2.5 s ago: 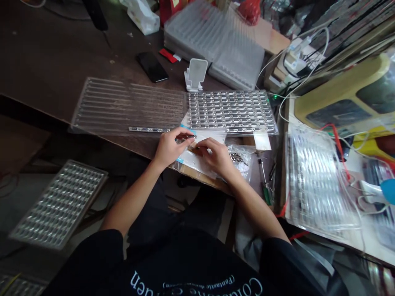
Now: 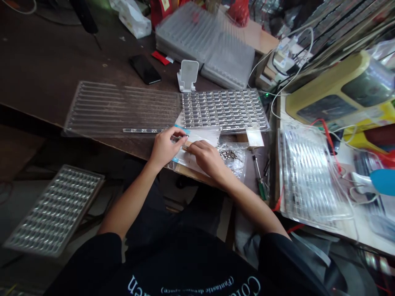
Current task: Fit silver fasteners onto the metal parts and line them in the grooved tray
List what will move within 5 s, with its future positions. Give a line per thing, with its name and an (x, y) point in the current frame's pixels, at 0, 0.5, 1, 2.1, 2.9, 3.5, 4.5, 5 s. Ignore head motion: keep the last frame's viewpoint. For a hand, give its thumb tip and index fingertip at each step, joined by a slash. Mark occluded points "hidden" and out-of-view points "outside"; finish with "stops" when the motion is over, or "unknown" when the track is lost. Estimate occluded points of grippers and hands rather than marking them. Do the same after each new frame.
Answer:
clear plastic bag of silver fasteners: (231, 160) (231, 160) (231, 160) (231, 160) (235, 164) (233, 164) (237, 170) (233, 167)
small slim metal part: (180, 136) (193, 145) (194, 146) (166, 129) hidden hidden hidden hidden
left hand: (185, 137)/(185, 135) (199, 145)/(197, 144) (198, 146)/(196, 146) (173, 127)/(171, 129) (220, 174)/(225, 175) (221, 176)/(229, 176) (219, 166)/(222, 164) (225, 127)/(225, 127)
right hand: (195, 150)/(186, 152) (221, 137)/(218, 137) (220, 140)/(216, 141) (219, 142)/(214, 142) (241, 161)/(235, 146) (247, 155)/(246, 162) (234, 166)/(231, 160) (227, 167)/(222, 163)

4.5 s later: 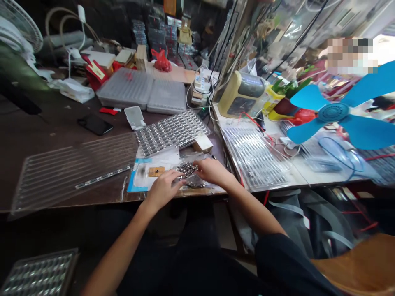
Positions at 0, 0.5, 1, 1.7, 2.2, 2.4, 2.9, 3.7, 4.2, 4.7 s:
small slim metal part: hidden hidden (161, 150) (143, 167) (150, 170) (150, 171) (151, 172) (141, 167) (150, 165) (158, 169)
left hand: (182, 176)/(185, 173) (178, 143)/(178, 143) (164, 149)/(165, 147) (145, 167)/(147, 164) (153, 170)/(153, 168) (154, 170)/(155, 168) (154, 170)/(155, 169) (144, 166)/(145, 164) (153, 165)/(154, 163) (161, 168)/(160, 168)
right hand: (196, 170)/(193, 167) (191, 174)/(187, 172) unknown

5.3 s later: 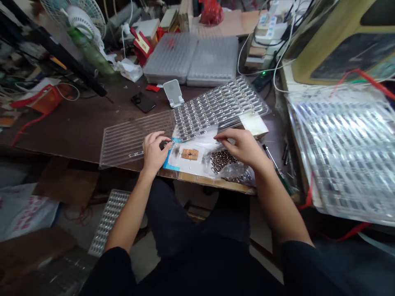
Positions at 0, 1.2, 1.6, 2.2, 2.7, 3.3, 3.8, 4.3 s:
small slim metal part: hidden (176, 137) (173, 142) (176, 148) (184, 155) (175, 148) (174, 147) (185, 151)
left hand: (170, 141)/(169, 141) (177, 137)/(178, 135) (175, 143)/(178, 142) (181, 148)/(182, 145) (188, 155)/(189, 154) (181, 148)/(182, 146) (179, 146)/(177, 143) (189, 150)/(188, 148)
right hand: (222, 140)/(212, 141) (219, 164)/(217, 164) (196, 153)/(193, 155) (189, 157)/(187, 158) (220, 164)/(218, 163) (203, 151)/(198, 155) (191, 154)/(187, 157) (197, 148)/(191, 149)

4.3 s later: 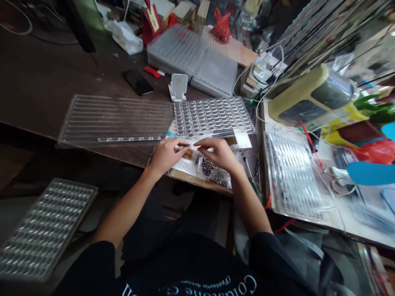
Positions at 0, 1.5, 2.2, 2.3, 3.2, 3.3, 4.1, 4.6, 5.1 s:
small slim metal part: (185, 146) (161, 135) hidden hidden hidden hidden hidden hidden hidden
small slim metal part: hidden hidden (192, 131) (191, 129) (176, 138) (175, 138) (175, 140) (179, 143) (181, 149)
left hand: (188, 146)/(188, 144) (166, 133)/(165, 134) (195, 132)/(194, 133) (194, 132)/(194, 131) (180, 139)/(179, 137) (180, 139)/(179, 137) (180, 140)/(178, 139) (183, 143)/(182, 142) (186, 150)/(184, 150)
right hand: (199, 147)/(192, 147) (219, 147)/(212, 147) (213, 162)/(209, 163) (214, 159)/(208, 160) (198, 146)/(196, 145) (198, 146)/(195, 146) (189, 149)/(184, 151) (196, 150)/(191, 152) (212, 163)/(209, 163)

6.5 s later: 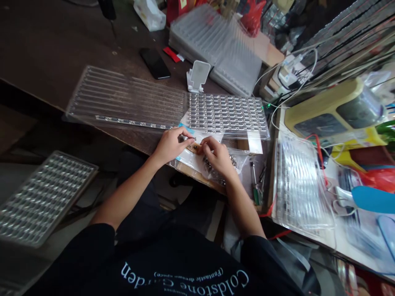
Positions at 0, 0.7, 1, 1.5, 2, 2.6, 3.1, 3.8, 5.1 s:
small slim metal part: (189, 138) (188, 138) (190, 137) (197, 145) (172, 143) (195, 139) (176, 126) hidden hidden
small slim metal part: hidden hidden hidden hidden hidden hidden hidden (209, 130) (183, 132)
left hand: (193, 138)/(191, 138) (192, 138)/(191, 138) (194, 139)/(193, 139) (202, 146)/(200, 147) (180, 143)/(176, 138) (198, 139)/(198, 133) (180, 126)/(179, 127) (214, 131)/(210, 130) (187, 134)/(189, 130)
right hand: (204, 146)/(200, 147) (194, 148)/(190, 147) (203, 146)/(196, 144) (218, 144)/(211, 143) (198, 149)/(193, 146) (214, 142)/(209, 140) (219, 144)/(212, 143) (221, 166)/(220, 160) (207, 146)/(201, 146)

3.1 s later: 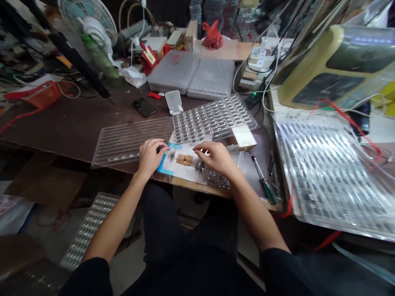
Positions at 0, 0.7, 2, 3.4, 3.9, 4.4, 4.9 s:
small slim metal part: hidden (191, 141) (168, 151) (180, 159) (171, 154) stops
left hand: (166, 147)/(167, 148) (195, 141)/(194, 141) (171, 151)/(173, 147) (182, 159)/(184, 158) (173, 153)/(175, 151) stops
right hand: (196, 151)/(192, 152) (212, 171)/(211, 164) (193, 156)/(189, 157) (214, 166)/(212, 163) (205, 159)/(201, 157) (188, 158)/(183, 159) (186, 162)/(182, 166)

